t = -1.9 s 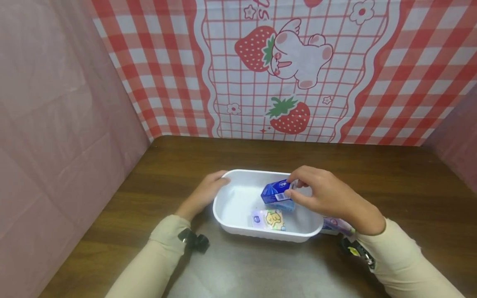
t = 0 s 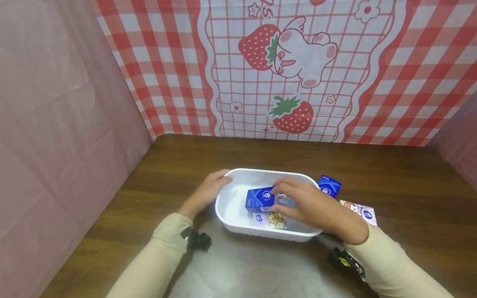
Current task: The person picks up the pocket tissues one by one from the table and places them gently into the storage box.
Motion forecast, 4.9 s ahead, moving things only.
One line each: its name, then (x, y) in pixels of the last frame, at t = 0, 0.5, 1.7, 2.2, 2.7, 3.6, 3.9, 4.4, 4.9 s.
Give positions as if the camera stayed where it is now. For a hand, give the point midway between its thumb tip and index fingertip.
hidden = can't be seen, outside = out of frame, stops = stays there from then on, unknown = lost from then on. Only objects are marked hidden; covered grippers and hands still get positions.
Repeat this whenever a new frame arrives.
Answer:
right hand: (276, 203) (274, 199) (286, 193) (292, 189) (300, 184) (308, 178) (311, 177) (316, 178) (324, 177)

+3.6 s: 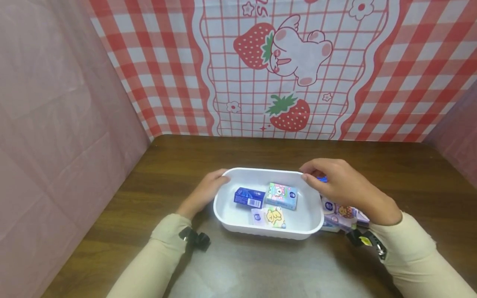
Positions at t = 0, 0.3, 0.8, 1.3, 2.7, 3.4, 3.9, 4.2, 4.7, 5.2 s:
right hand: (304, 176) (307, 175) (313, 176) (321, 175) (325, 183) (320, 186) stops

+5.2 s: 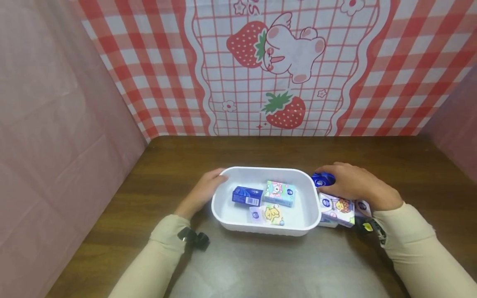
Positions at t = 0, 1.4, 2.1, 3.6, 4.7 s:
dark blue pocket tissue pack: (323, 180) (321, 176) (320, 173) (319, 169) (318, 169)
right hand: (318, 182) (318, 178) (319, 174) (319, 168) (319, 169)

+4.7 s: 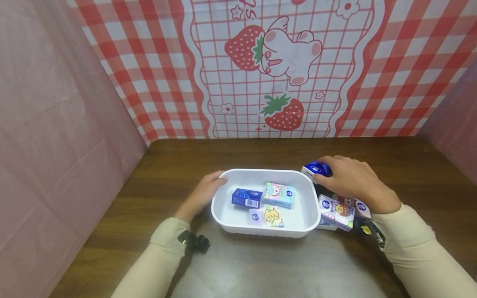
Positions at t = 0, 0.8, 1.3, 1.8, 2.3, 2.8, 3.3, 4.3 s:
dark blue pocket tissue pack: (317, 170) (316, 169) (316, 167) (316, 167) (316, 168) (312, 167) (310, 167) (304, 173)
right hand: (317, 170) (318, 168) (319, 167) (319, 166) (318, 167) (315, 166) (313, 168) (308, 176)

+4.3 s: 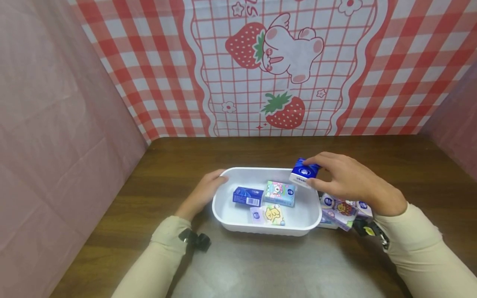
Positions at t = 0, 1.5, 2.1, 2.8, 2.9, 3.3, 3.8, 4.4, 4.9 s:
dark blue pocket tissue pack: (305, 172) (297, 183) (295, 186) (294, 190) (294, 191) (294, 191) (295, 193) stops
right hand: (309, 175) (301, 183) (299, 187) (297, 190) (297, 190) (297, 191) stops

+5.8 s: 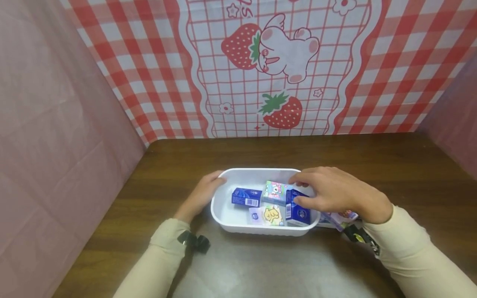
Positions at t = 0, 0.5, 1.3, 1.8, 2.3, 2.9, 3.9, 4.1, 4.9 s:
right hand: (295, 193) (296, 190) (299, 187) (302, 186) (309, 182) (313, 186) (313, 195) stops

